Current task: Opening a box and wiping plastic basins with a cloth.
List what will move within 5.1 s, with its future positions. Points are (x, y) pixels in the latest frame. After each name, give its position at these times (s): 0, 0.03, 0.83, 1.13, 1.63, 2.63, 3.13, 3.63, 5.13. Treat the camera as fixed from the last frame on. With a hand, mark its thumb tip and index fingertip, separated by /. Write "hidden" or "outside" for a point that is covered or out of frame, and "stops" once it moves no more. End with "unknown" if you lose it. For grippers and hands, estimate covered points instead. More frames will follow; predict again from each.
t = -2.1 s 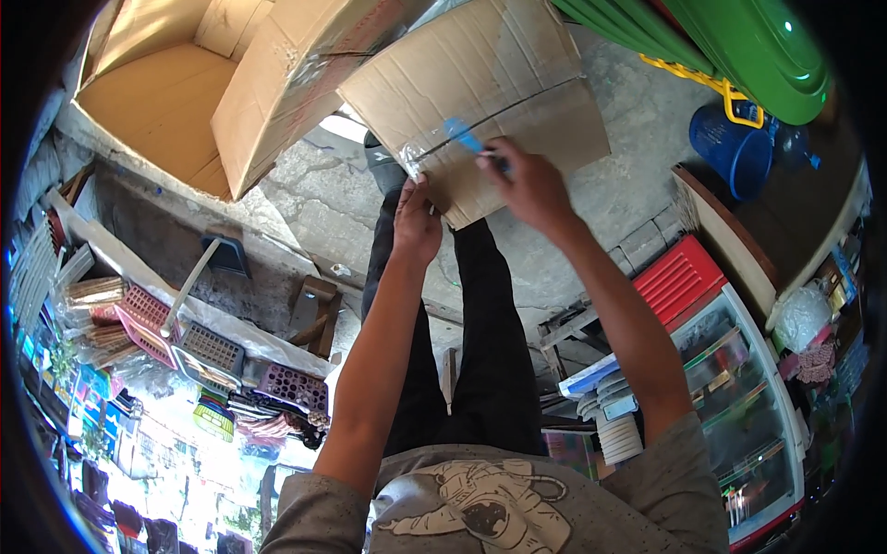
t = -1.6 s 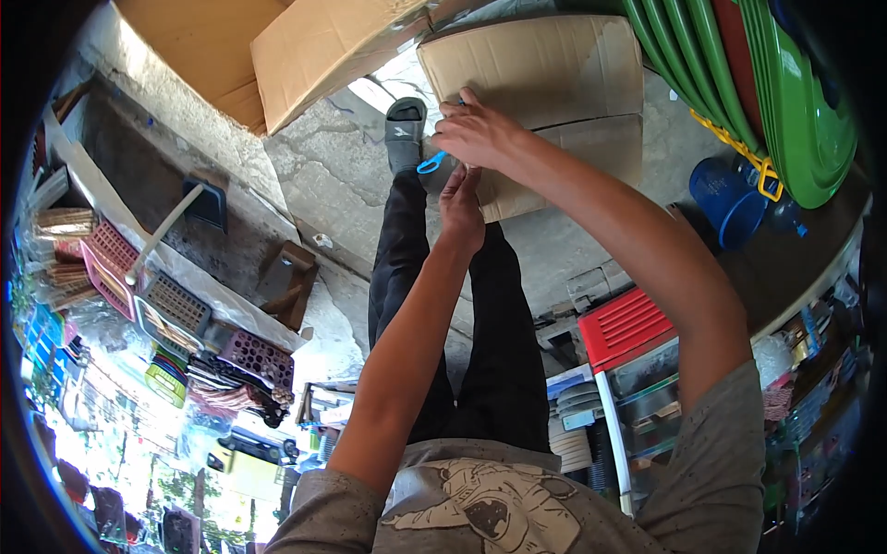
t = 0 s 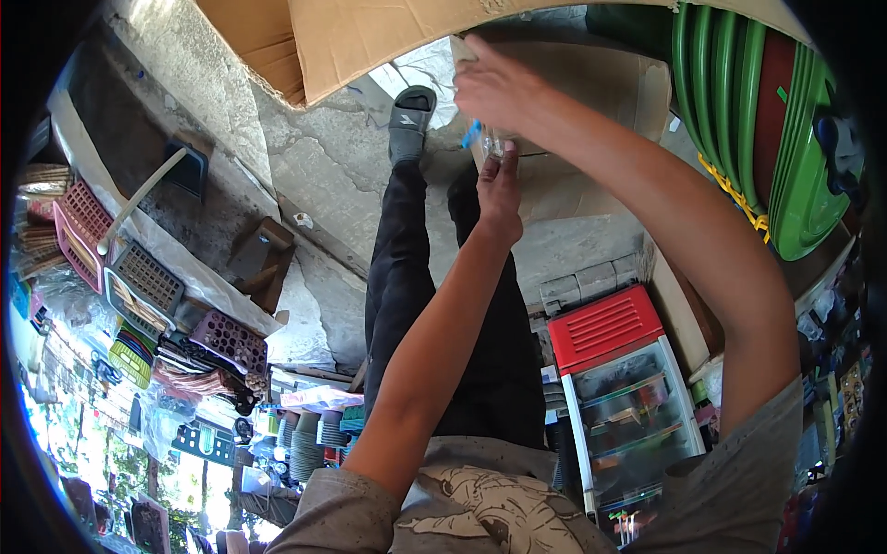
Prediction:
taped cardboard box: (571, 145) (574, 146) (574, 131) (569, 122) (575, 131) (571, 149) (582, 154) (601, 147) (596, 148)
blue-handled scissors: (473, 133) (471, 128) (655, 155) (632, 133) (616, 143) (620, 147) (614, 154) (606, 214) (778, 199)
left hand: (510, 146)/(512, 143) (511, 147)/(512, 144) (572, 170)/(571, 142) (622, 153)/(614, 131) (607, 156)/(598, 146) (618, 160)/(647, 143) (622, 170)/(652, 147) (617, 185)/(639, 167) (525, 187)/(519, 179)
right hand: (477, 104)/(486, 109) (479, 98)/(488, 102) (657, 168)/(658, 165) (650, 154)/(651, 150) (636, 169)/(636, 165) (633, 169)/(635, 164) (629, 176)/(629, 167) (623, 234)/(627, 225) (666, 212)/(685, 209)

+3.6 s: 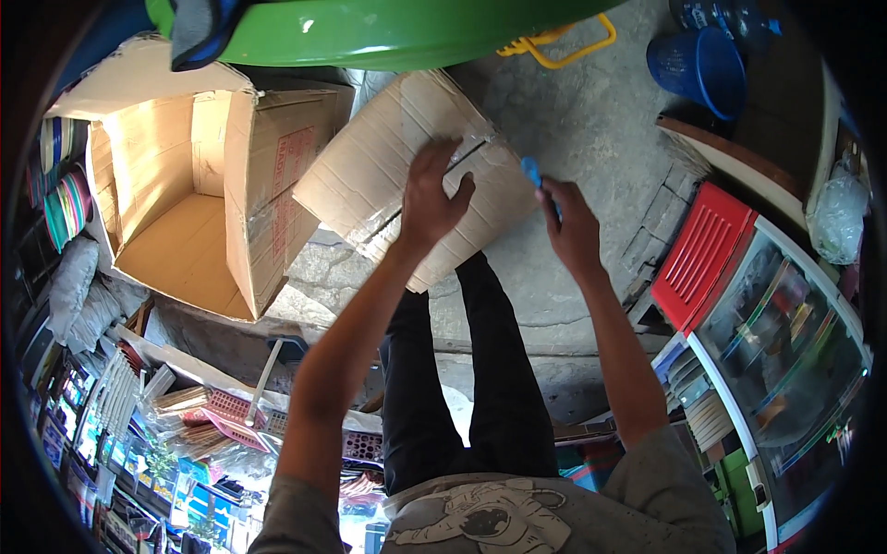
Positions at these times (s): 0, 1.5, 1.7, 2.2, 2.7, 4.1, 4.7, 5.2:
taped cardboard box: (413, 177) (401, 188) (423, 196) (444, 208) (442, 206) (437, 187) (431, 197) (432, 201)
blue-handled scissors: (539, 184) outside outside outside hidden hidden hidden hidden
left hand: (470, 177)/(468, 142) (421, 247)/(418, 243) (444, 283)/(443, 275) (395, 227)/(370, 164) (356, 215)/(348, 173) (318, 240)/(306, 220) (341, 217)/(340, 202) (384, 323)/(380, 299)
right hand: (541, 197)/(542, 184) (477, 171)/(491, 143) (507, 220)/(548, 199) (549, 270)/(577, 274) (521, 273)/(533, 264) (528, 230)/(550, 209) (564, 175)/(556, 169) (571, 134)/(569, 126)

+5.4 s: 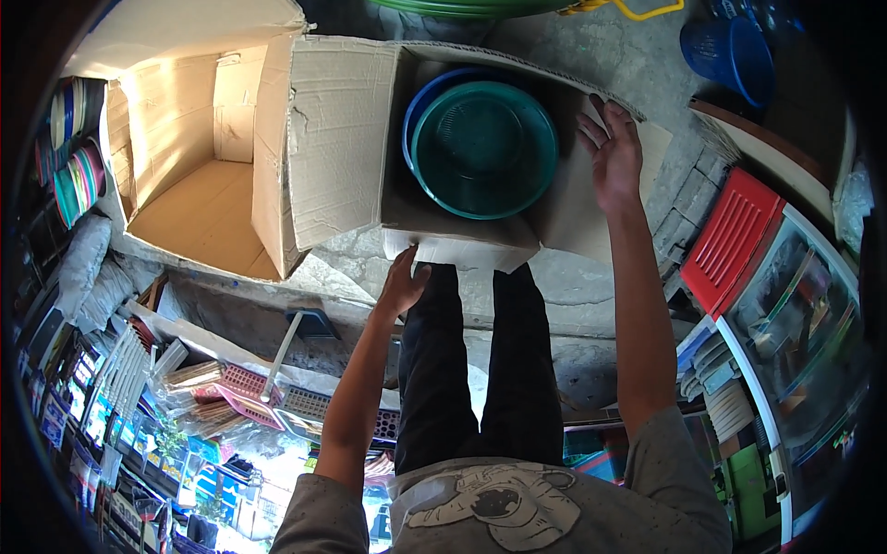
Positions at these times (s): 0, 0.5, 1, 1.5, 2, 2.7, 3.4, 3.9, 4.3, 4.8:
taped cardboard box: (474, 155) (485, 165) (488, 163) (487, 168) (486, 166) (488, 168) (493, 166) (500, 227) stops
grey and blue cloth: outside outside outside outside outside outside outside outside hidden (407, 142)
left hand: (430, 268)/(419, 244) (451, 261)/(453, 218) (455, 246)/(462, 232) (443, 258)/(447, 246) (462, 263)/(458, 243) (474, 99)/(463, 61) (475, 102)/(457, 65) (441, 128)/(421, 95) outside unknown
right hand: (616, 111)/(613, 108) (580, 122)/(580, 115) (596, 97)/(568, 100) (609, 59)/(574, 68) (582, 94)/(560, 107) (560, 94)/(570, 56) (565, 113)/(567, 85) (525, 128)/(529, 96) unknown

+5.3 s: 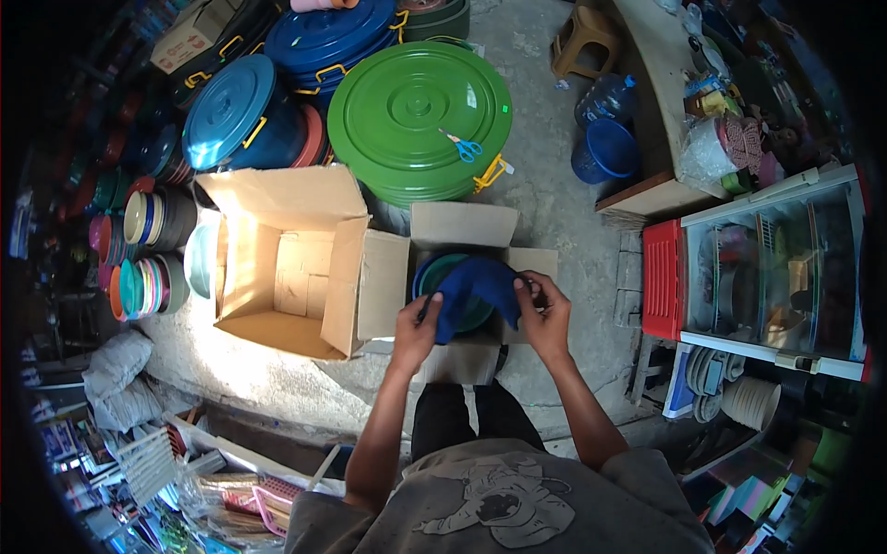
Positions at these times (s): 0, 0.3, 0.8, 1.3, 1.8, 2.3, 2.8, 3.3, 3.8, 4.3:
grey and blue cloth: (477, 288) (478, 316) (512, 349) (479, 377) (477, 373) (477, 374) (461, 397) (498, 304) (501, 267) (495, 271)
left hand: (440, 298)/(445, 309) (481, 321)/(494, 336) (494, 369)/(482, 339) (467, 410)/(467, 380) (449, 421)/(448, 397) (441, 372)/(455, 366) (437, 373)/(437, 366) (419, 337)/(424, 339) (413, 305)/(426, 302) (410, 310)/(426, 308)
right hand: (519, 285)/(520, 275) (505, 363)/(499, 344) (541, 374)/(536, 354) (509, 398)/(516, 357) (504, 432)/(522, 383) (509, 390)/(494, 376) (464, 402)/(458, 395) (496, 302)/(502, 302) (491, 269)/(492, 271) (487, 271)/(483, 277)

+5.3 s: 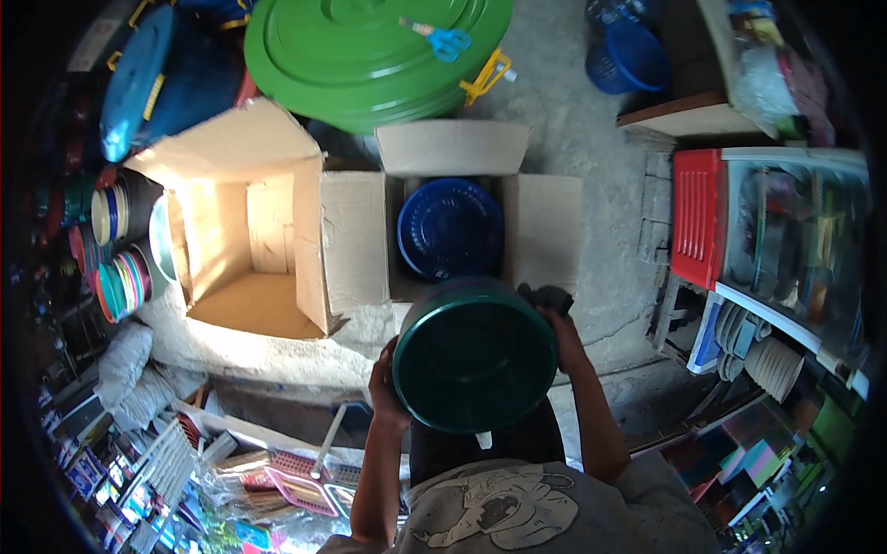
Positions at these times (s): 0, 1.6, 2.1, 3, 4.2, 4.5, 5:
grey and blue cloth: (549, 299) (554, 495) (527, 523) (511, 533) outside outside outside
stack of green plastic basins: (474, 357) (583, 517) (573, 544) outside outside outside outside
left hand: (383, 355)/(406, 337) (597, 456)/(612, 436) (599, 500)/(606, 490) (597, 531)/(593, 528) outside outside outside
right hand: (542, 307)/(533, 306) (557, 501)/(549, 481) (535, 527)/(528, 510) (523, 538)/(516, 520) outside outside outside

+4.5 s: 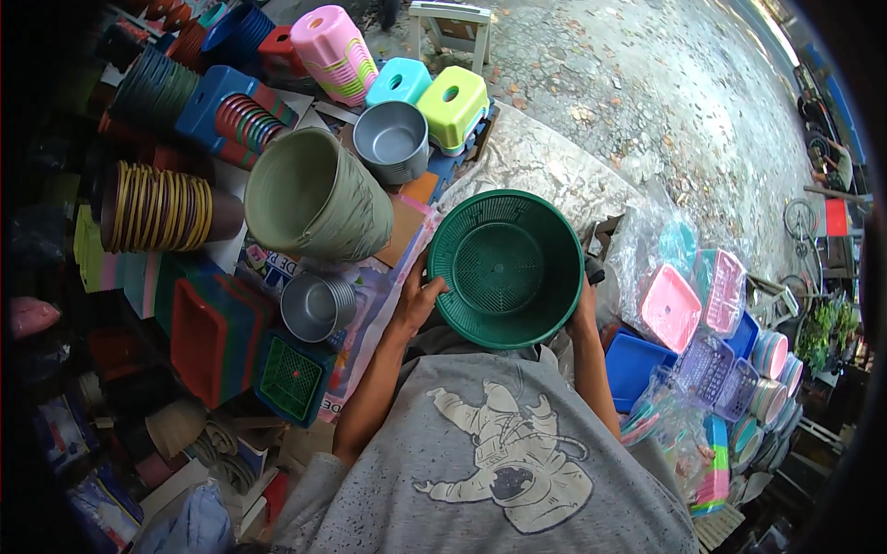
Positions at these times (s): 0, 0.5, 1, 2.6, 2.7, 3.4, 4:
grey and blue cloth: (593, 270) (570, 182) (552, 129) (446, 22) (446, 15) (330, 51) (311, 56)
stack of green plastic basins: (504, 269) (489, 207) (484, 167) (406, 84) (405, 78) (267, 151) (260, 162)
left hand: (442, 281)/(443, 249) (435, 241)/(413, 210) (441, 204)/(405, 183) (396, 122)/(339, 140) (394, 117)/(336, 137) (225, 220)/(201, 227) (223, 227)/(199, 223)
right hand: (576, 268)/(564, 267) (550, 184)/(540, 189) (535, 135)/(525, 145) (441, 39)/(434, 52) (442, 34)/(435, 47) (327, 80)/(322, 84) (294, 73)/(311, 68)

